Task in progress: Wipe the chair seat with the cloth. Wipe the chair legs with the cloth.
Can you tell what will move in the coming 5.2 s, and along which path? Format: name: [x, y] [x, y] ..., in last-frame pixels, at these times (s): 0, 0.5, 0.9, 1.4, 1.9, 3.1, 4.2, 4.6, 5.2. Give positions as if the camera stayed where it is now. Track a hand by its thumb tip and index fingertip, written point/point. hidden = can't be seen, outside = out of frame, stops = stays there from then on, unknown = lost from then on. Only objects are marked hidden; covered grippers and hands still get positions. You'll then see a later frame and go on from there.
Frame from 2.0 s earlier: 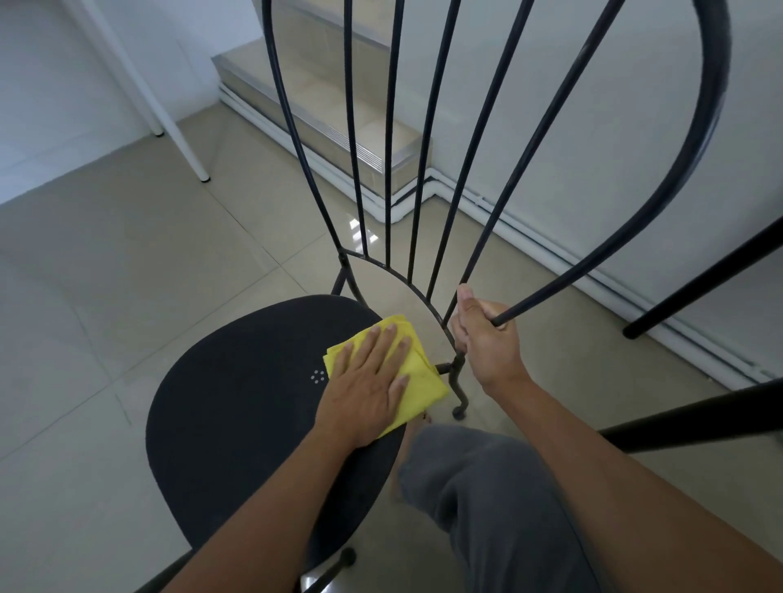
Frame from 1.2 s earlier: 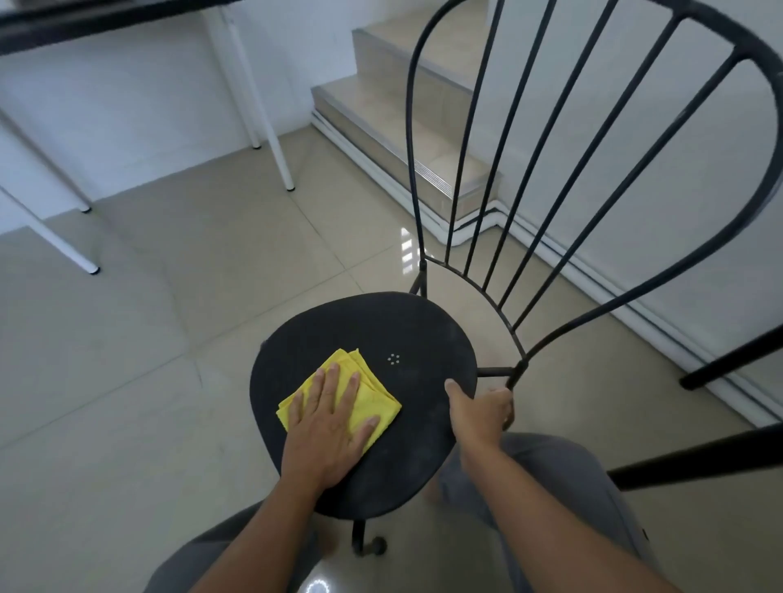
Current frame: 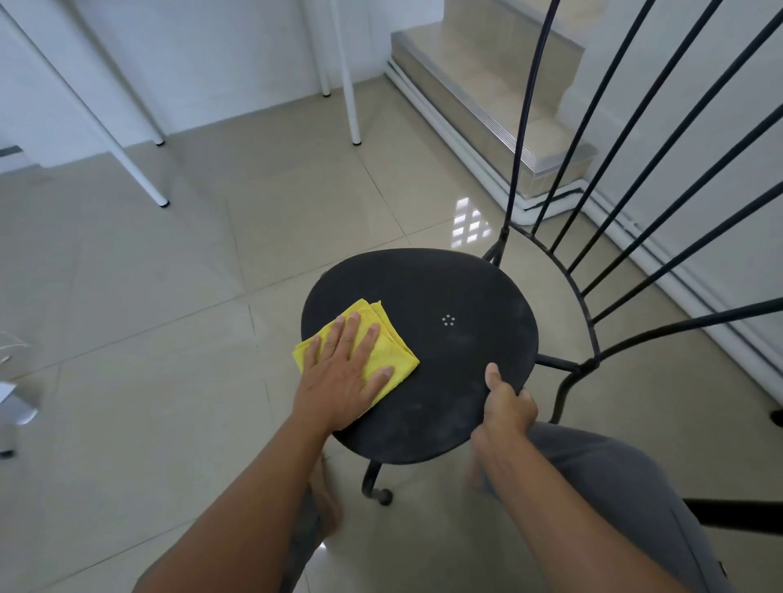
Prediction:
yellow cleaning cloth: [358, 352] [330, 359] [329, 340] [336, 313] [334, 330] [349, 384] [342, 347] [351, 404] [337, 298]
left hand: [387, 365]/[372, 321] [341, 365]/[309, 333] [335, 352]/[311, 330] [333, 316]/[332, 320] [332, 336]/[328, 336] [345, 381]/[342, 382] [337, 343]/[335, 346] [350, 406]/[349, 403] [328, 295]/[323, 300]
right hand: [484, 368]/[490, 371] [463, 317]/[477, 328] [443, 291]/[452, 291] [387, 276]/[390, 286] [382, 261]/[386, 266] [383, 258]/[388, 267] [378, 250]/[382, 256] [381, 254]/[383, 261] [381, 242]/[385, 248]

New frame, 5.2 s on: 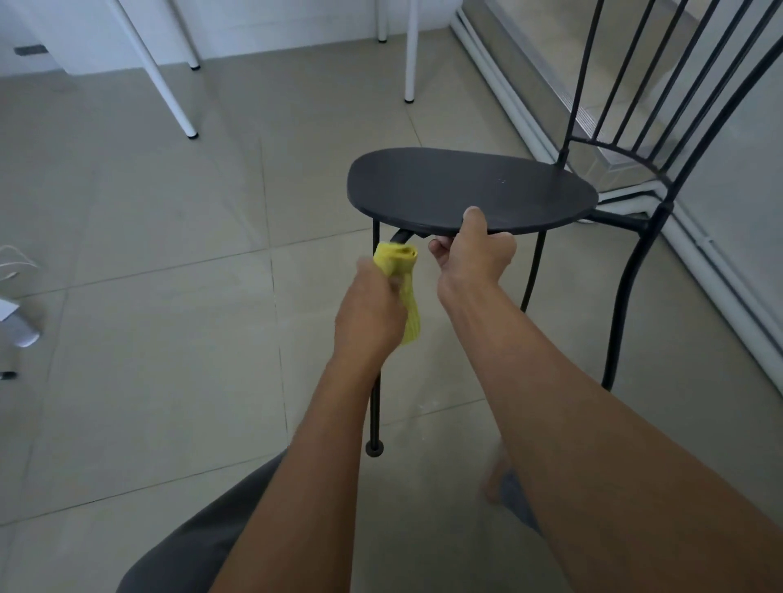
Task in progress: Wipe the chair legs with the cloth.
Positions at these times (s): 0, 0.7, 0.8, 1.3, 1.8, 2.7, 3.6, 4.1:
yellow cleaning cloth: [399, 279] [387, 385] [385, 387] [393, 310] [407, 262] [390, 328] [402, 331] [390, 344]
left hand: [389, 272]/[382, 277] [384, 382]/[384, 376] [383, 385]/[381, 378] [388, 293]/[382, 291] [398, 254]/[392, 255] [385, 320]/[387, 317] [396, 314]/[396, 310] [376, 340]/[388, 332]
right hand: [465, 219]/[470, 226] [462, 218]/[463, 225] [461, 220]/[461, 226] [462, 213]/[465, 218] [464, 218]/[466, 224] [463, 235]/[463, 243] [726, 208]/[743, 235] outside/[761, 193]

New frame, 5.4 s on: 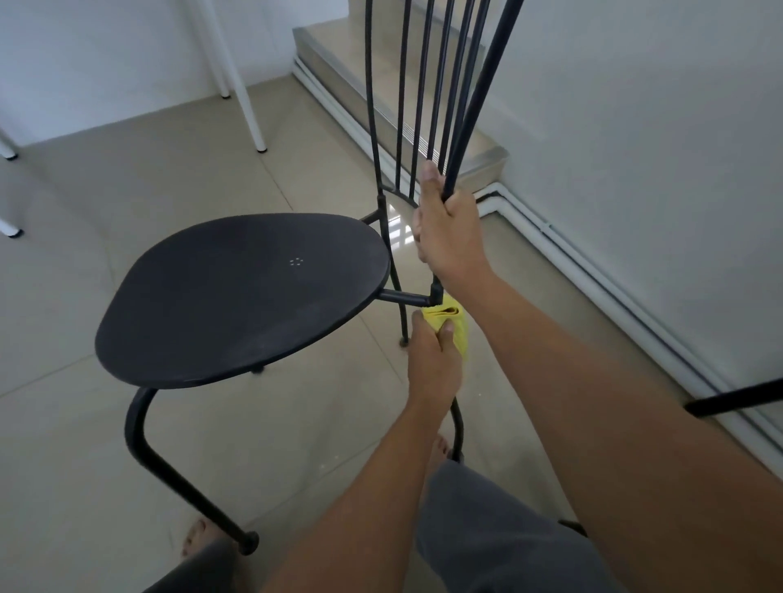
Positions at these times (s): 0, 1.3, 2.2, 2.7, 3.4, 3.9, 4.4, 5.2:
yellow cleaning cloth: [448, 323] [452, 329] [452, 328] [468, 397] [450, 321] [465, 389] [450, 349] [386, 448]
left hand: [442, 321]/[438, 310] [441, 311]/[440, 305] [440, 311]/[439, 310] [460, 386]/[447, 379] [438, 300]/[437, 298] [459, 378]/[450, 375] [439, 334]/[439, 327] [328, 417]/[362, 415]
right hand: [426, 163]/[426, 217] [422, 164]/[420, 210] [423, 169]/[417, 218] [419, 156]/[417, 204] [419, 155]/[415, 201] [425, 159]/[409, 198] [430, 201]/[417, 242] [497, 355]/[480, 344]

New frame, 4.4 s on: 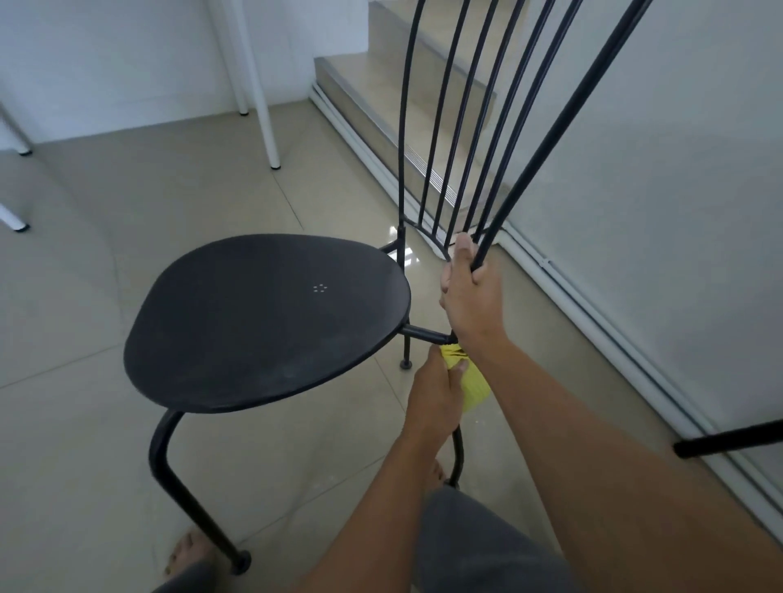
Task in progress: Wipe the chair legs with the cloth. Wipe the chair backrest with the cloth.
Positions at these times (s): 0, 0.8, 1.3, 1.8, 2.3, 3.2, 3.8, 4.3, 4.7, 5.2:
yellow cleaning cloth: [465, 373] [411, 465] [415, 428] [442, 398] [473, 380] [497, 347] [466, 313] [530, 423] [495, 352] [528, 432]
left hand: [456, 358]/[455, 351] [357, 430]/[388, 430] [360, 402]/[387, 401] [400, 367]/[417, 375] [438, 361]/[450, 361] [471, 315]/[505, 327] [447, 295]/[465, 297] [503, 388]/[541, 412] [467, 319]/[494, 329] [503, 388]/[536, 417]
right hand: [461, 234]/[447, 271] [517, 381]/[505, 369] [540, 458]/[539, 421] [570, 476]/[535, 383] [570, 278]/[557, 284] [572, 266]/[567, 290] [569, 268]/[566, 288] stops

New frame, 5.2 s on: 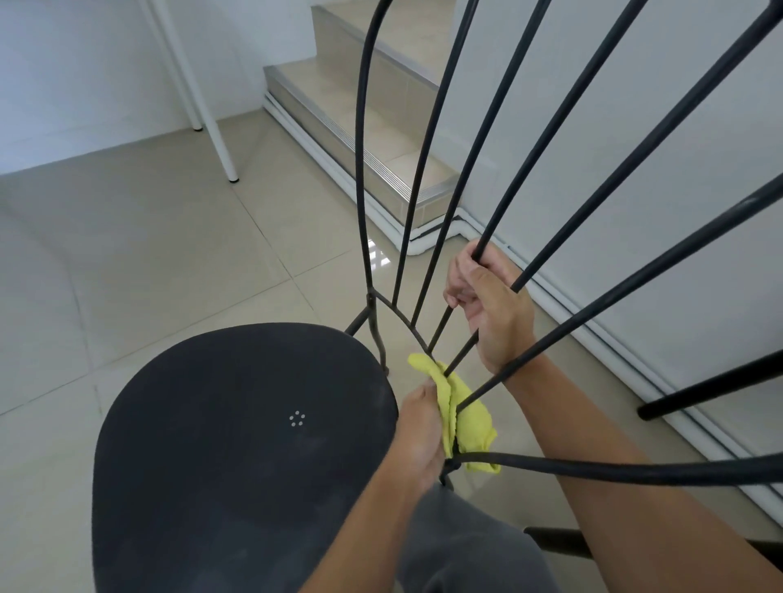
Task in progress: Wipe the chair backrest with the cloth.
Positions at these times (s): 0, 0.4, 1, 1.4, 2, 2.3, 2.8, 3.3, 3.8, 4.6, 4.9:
yellow cleaning cloth: [461, 412] [457, 402] [403, 310] [401, 305] [418, 327] [432, 349] [450, 387] [445, 428] [457, 435] [473, 447] [452, 469]
left hand: [436, 374]/[468, 398] [439, 390]/[459, 395] [399, 298]/[403, 306] [389, 291]/[381, 301] [406, 321]/[409, 314] [426, 336]/[429, 341] [434, 368]/[448, 374] [431, 427]/[420, 461] [442, 462]/[443, 498] [449, 476]/[461, 504] [426, 470]/[455, 475]
right hand: [461, 259]/[460, 277] [461, 256]/[462, 278] [462, 257]/[461, 277] [461, 257]/[458, 277] [460, 256]/[458, 276] [460, 258]/[457, 276] [459, 259]/[459, 276] [458, 264]/[455, 278] [602, 269]/[563, 300] outside outside

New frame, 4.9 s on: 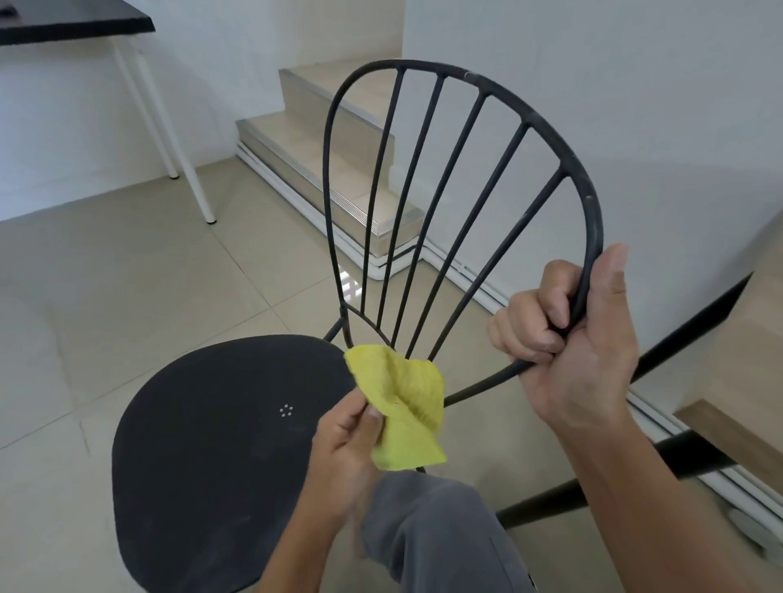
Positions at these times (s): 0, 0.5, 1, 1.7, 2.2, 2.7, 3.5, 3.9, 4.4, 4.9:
yellow cleaning cloth: [400, 403] [442, 390] [463, 404] [490, 385] [458, 401] [453, 402] [455, 402] [453, 405] [478, 394] [556, 361]
left hand: [382, 406]/[403, 408] [428, 392]/[431, 385] [464, 405]/[477, 379] [486, 384]/[483, 364] [453, 401]/[459, 379] [445, 402]/[440, 396] [450, 406]/[456, 387] [448, 409]/[463, 391] [476, 385]/[480, 374] [553, 346]/[547, 351]
right hand: [610, 254]/[563, 325] [610, 253]/[565, 324] [610, 250]/[567, 325] [609, 240]/[571, 304] [609, 228]/[575, 286] [607, 181]/[605, 245] [612, 184]/[601, 246] [611, 184]/[598, 246] [591, 161]/[560, 173] [551, 124]/[558, 158]

